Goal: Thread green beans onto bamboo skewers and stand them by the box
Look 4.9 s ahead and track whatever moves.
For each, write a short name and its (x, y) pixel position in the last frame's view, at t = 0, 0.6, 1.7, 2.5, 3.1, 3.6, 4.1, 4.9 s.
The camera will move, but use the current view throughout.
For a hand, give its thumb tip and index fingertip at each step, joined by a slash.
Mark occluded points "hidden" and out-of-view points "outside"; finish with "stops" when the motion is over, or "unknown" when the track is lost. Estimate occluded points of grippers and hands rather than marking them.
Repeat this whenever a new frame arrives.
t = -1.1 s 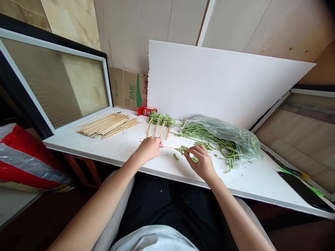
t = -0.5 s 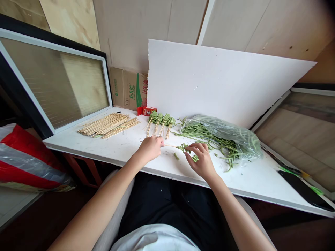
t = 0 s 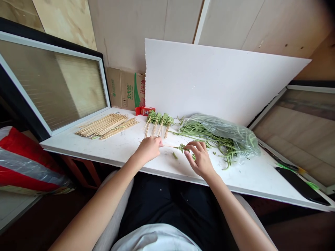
bamboo skewer with green bean pieces: (176, 147) (169, 141) (176, 145) (176, 145) stops
cut green bean piece: (175, 155) (174, 154) (199, 144) (200, 145) stops
left hand: (156, 147)/(161, 147) (152, 141)/(154, 143) (160, 147)/(161, 148) stops
right hand: (186, 152)/(184, 149) (177, 155)/(178, 155) (203, 144)/(198, 145) (201, 145)/(198, 145) (202, 145)/(198, 146) (202, 145)/(199, 145) (201, 146)/(199, 145) (200, 148)/(199, 148)

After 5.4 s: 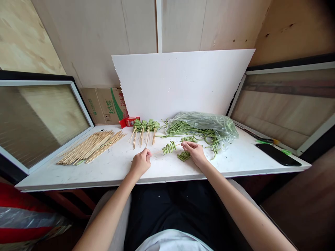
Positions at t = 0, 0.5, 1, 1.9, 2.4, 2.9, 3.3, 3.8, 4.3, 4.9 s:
cut green bean piece: (182, 144) (182, 143) (181, 145) (178, 142) (174, 142) stops
right hand: (184, 143)/(182, 144) (184, 142)/(184, 146) (182, 143)/(182, 146) (179, 145)/(178, 142) (168, 158)/(162, 152) (168, 159)/(162, 154) stops

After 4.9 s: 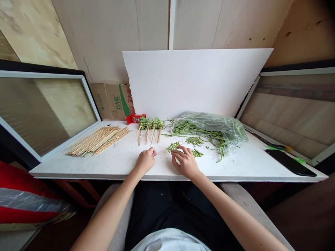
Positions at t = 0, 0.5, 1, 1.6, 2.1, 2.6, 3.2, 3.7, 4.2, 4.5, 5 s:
cut green bean piece: hidden hidden hidden hidden hidden hidden hidden (198, 152) (199, 151) (196, 142) (190, 143)
right hand: (174, 156)/(170, 154) (173, 157)/(169, 153) (173, 158)/(168, 153) (170, 159)/(167, 148) (175, 155)/(173, 145) (175, 155)/(172, 153) (175, 154)/(174, 146) (199, 152)/(197, 152) (201, 150)/(198, 151) (196, 143)/(194, 143) (191, 141)/(188, 142)

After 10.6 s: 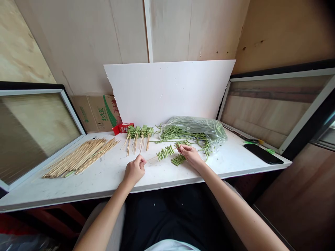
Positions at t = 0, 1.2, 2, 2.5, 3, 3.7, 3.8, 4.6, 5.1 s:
cut green bean piece: (178, 146) (177, 148) (177, 147) (176, 148) stops
right hand: (180, 147)/(178, 148) (179, 149)/(178, 148) (179, 147)/(177, 148) (177, 147)/(176, 150) (177, 149)/(176, 152) (176, 150)/(176, 154) (175, 150)/(176, 154) (176, 151)/(176, 156) (178, 145)/(176, 151)

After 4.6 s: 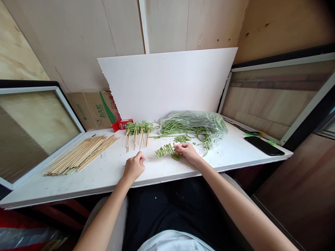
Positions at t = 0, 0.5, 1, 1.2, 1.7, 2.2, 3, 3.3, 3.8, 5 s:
cut green bean piece: hidden hidden (186, 150) (186, 150) (182, 149) (177, 142) (176, 142) (176, 142) (175, 143) (174, 144)
right hand: (175, 146)/(176, 150) (177, 139)/(175, 145) (186, 146)/(185, 148) (186, 148)/(185, 150) (184, 150)/(181, 151) (178, 143)/(177, 142) (178, 142)/(176, 143) (177, 141)/(175, 143) stops

